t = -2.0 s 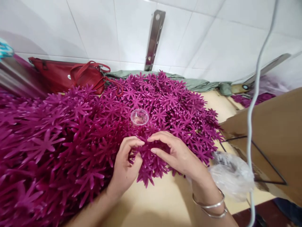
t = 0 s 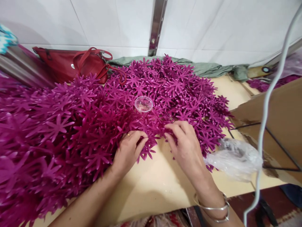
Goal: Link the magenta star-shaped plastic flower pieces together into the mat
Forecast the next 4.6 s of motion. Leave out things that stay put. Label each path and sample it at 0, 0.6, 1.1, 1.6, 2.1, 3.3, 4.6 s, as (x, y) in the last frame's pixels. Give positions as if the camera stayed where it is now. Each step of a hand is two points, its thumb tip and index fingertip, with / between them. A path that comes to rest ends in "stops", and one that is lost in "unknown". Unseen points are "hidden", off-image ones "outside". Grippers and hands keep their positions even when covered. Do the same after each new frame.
magenta star-shaped plastic flower piece: hidden (157, 137) (161, 133) (149, 135) (147, 135) (148, 137) (154, 145)
left hand: (146, 139)/(147, 139) (149, 145)/(153, 133) (141, 136)/(145, 128) (142, 135)/(142, 132) (140, 132)/(142, 130) (146, 136)/(145, 129) (145, 141)/(151, 132)
right hand: (168, 133)/(163, 126) (160, 140)/(156, 143) (163, 134)/(162, 140) (156, 133)/(154, 143) (153, 137)/(157, 137) (150, 135)/(149, 137) (161, 149)/(157, 144)

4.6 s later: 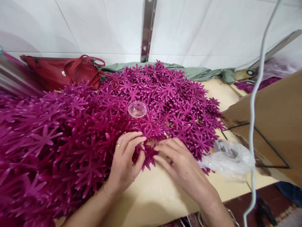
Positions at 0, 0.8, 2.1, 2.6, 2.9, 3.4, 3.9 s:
magenta star-shaped plastic flower piece: hidden hidden hidden hidden hidden (171, 130) (142, 136)
left hand: (140, 148)/(145, 138) (136, 148)/(143, 132) (133, 136)/(146, 125) (155, 124)/(141, 117) (152, 120)/(144, 116) (178, 198)/(170, 197) (132, 142)/(133, 135)
right hand: (156, 155)/(152, 151) (159, 144)/(154, 142) (151, 148)/(143, 148) (147, 153)/(138, 153) (146, 150)/(136, 149) (173, 127)/(177, 122) (145, 136)/(148, 132)

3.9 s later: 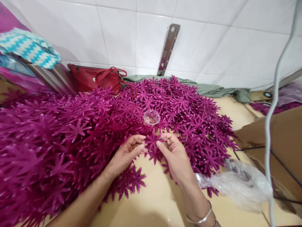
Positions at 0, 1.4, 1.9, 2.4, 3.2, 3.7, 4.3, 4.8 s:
magenta star-shaped plastic flower piece: (154, 141) (146, 144) (144, 142) (144, 142) (142, 136) (146, 144) (145, 143) (144, 140)
left hand: (144, 145)/(145, 139) (143, 143)/(142, 140) (141, 142)/(142, 139) (141, 142)/(140, 139) (139, 140)/(139, 135) (142, 144)/(141, 144) (139, 143)/(142, 138) (140, 144)/(142, 132)
right hand: (157, 141)/(160, 138) (163, 136)/(160, 127) (140, 120)/(144, 122) (142, 122)/(146, 125) (139, 159)/(137, 143) (143, 123)/(146, 125) (146, 123)/(148, 123) (147, 158)/(142, 147)

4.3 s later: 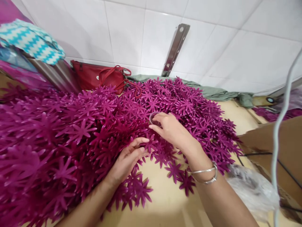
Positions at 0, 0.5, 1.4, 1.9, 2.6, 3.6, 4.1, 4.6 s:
left hand: (144, 146)/(147, 140) (145, 147)/(146, 134) (151, 148)/(150, 147) (151, 148)/(147, 150) (150, 147)/(149, 150) (151, 149)/(154, 147) (151, 149)/(153, 152) (152, 152)/(153, 149)
right hand: (151, 125)/(153, 125) (152, 162)/(148, 151) (153, 149)/(154, 148) (152, 151)/(153, 144) (153, 148)/(153, 148) (154, 150)/(154, 149) (154, 151)/(152, 150) (155, 150)/(154, 152)

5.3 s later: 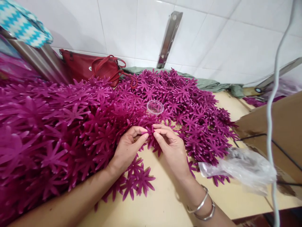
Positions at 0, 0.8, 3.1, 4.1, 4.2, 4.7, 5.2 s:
magenta star-shaped plastic flower piece: (151, 134) (149, 133) (160, 144) (160, 130) (160, 130) (164, 130) (162, 128)
left hand: (149, 134)/(146, 133) (143, 131)/(141, 128) (155, 143)/(159, 139) (159, 128)/(155, 129) (157, 128)/(154, 130) (160, 129)/(158, 129) (158, 127)/(154, 126)
right hand: (156, 132)/(153, 133) (172, 123)/(173, 124) unknown

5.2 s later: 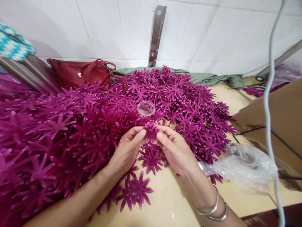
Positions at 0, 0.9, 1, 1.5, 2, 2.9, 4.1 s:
left hand: (147, 131)/(144, 129) (148, 132)/(143, 129) (148, 132)/(143, 129) (149, 133)/(145, 131) (151, 134)/(148, 127) (145, 130)/(145, 131) (151, 136)/(153, 137)
right hand: (155, 133)/(154, 128) (167, 128)/(162, 125) (163, 128)/(158, 125) (152, 135)/(156, 134) (154, 133)/(154, 133) (152, 134)/(149, 126) (155, 134)/(156, 138)

